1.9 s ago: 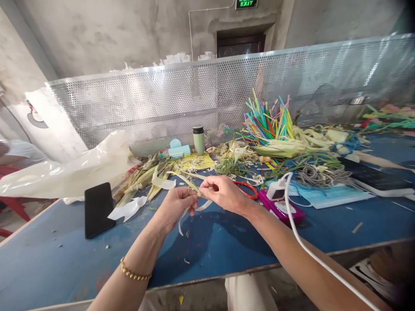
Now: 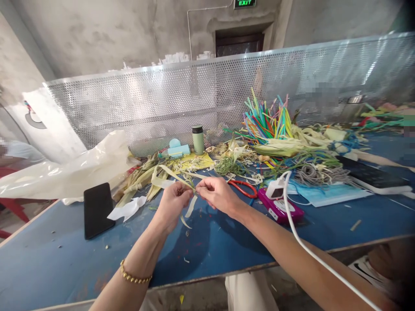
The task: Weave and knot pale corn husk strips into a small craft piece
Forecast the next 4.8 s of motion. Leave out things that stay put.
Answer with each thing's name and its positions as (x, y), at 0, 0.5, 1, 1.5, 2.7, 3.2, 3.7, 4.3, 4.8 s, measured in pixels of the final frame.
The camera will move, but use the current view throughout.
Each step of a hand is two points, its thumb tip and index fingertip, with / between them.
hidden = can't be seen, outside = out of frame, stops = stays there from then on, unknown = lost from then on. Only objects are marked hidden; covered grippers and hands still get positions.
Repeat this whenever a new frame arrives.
left hand: (196, 191)/(192, 195) (197, 192)/(191, 196) (197, 191)/(191, 194) (197, 190)/(192, 192) (200, 191)/(199, 202) (202, 195)/(199, 204) (197, 190)/(199, 195) (195, 189)/(193, 197) (193, 189)/(191, 197)
right hand: (197, 190)/(198, 195) (197, 192)/(199, 196) (195, 192)/(199, 196) (196, 189)/(199, 194) (204, 191)/(203, 191) (205, 190)/(206, 192) (206, 180)/(204, 182) (196, 193)/(198, 194) (196, 194)/(197, 198)

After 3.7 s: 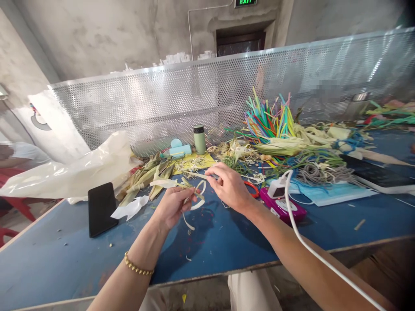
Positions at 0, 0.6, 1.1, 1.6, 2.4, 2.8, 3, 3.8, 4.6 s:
left hand: (198, 189)/(200, 195) (197, 189)/(195, 196) (195, 188)/(193, 197) (194, 188)/(192, 196) (196, 186)/(193, 194) (200, 189)/(193, 197) (202, 191)/(193, 199) (199, 189)/(189, 200) (197, 193)/(192, 198)
right hand: (207, 180)/(205, 182) (198, 192)/(200, 193) (198, 193)/(198, 197) (196, 192)/(196, 197) (197, 182)/(198, 192) (198, 185)/(203, 193) (199, 185)/(204, 194) (195, 197)/(198, 201) (195, 194)/(197, 198)

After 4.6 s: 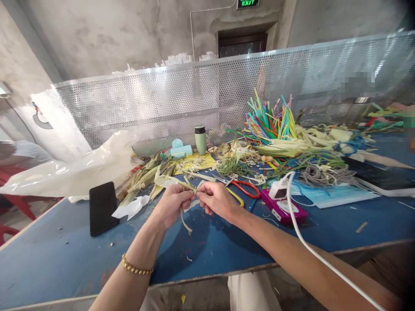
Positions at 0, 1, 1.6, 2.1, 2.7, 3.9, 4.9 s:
right hand: (197, 195)/(199, 198) (201, 189)/(204, 196) (200, 193)/(202, 198) (199, 195)/(203, 199) (200, 193)/(203, 198) (201, 194)/(202, 198) (204, 184)/(205, 189)

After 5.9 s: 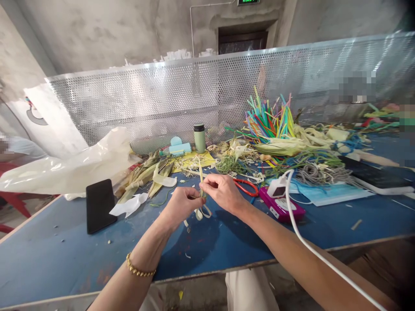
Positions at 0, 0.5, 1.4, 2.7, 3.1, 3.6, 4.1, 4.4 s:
left hand: (206, 200)/(198, 205) (204, 193)/(201, 193) (206, 197)/(206, 193) (198, 190)/(194, 190) (199, 189)/(199, 188) (199, 189)/(197, 191) (201, 192)/(199, 195) (201, 189)/(197, 195)

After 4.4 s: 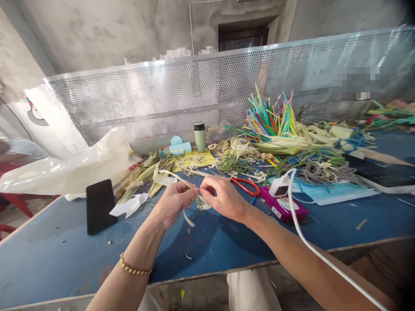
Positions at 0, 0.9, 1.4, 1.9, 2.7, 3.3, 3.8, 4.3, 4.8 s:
left hand: (202, 189)/(198, 195) (203, 198)/(201, 200) (205, 195)/(202, 204) (208, 198)/(203, 203) (196, 194)/(194, 185) (194, 194)/(196, 186) (194, 192)/(196, 185) (196, 190)/(196, 190) (198, 191)/(195, 184)
right hand: (203, 190)/(206, 195) (202, 190)/(201, 194) (198, 189)/(204, 193) (198, 184)/(206, 190) (200, 197)/(199, 197) (199, 198)/(201, 193) (200, 196)/(199, 191) (199, 191)/(196, 189) (195, 194)/(195, 194)

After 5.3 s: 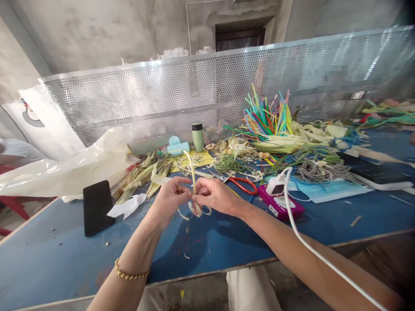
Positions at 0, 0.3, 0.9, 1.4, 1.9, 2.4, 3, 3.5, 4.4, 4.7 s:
left hand: (195, 193)/(191, 182) (195, 193)/(192, 183) (194, 189)/(190, 180) (200, 191)/(197, 196) (202, 192)/(200, 193) (201, 192)/(197, 196) (203, 194)/(197, 199) (205, 194)/(197, 198) (204, 195)/(198, 199) (203, 191)/(196, 198)
right hand: (192, 198)/(196, 197) (192, 199)/(195, 196) (190, 192)/(196, 190) (192, 184)/(196, 190) (196, 185)/(200, 188) (196, 185)/(200, 188) (196, 180)/(202, 182) (197, 177)/(205, 179) (195, 183)/(200, 186) (196, 184)/(201, 185)

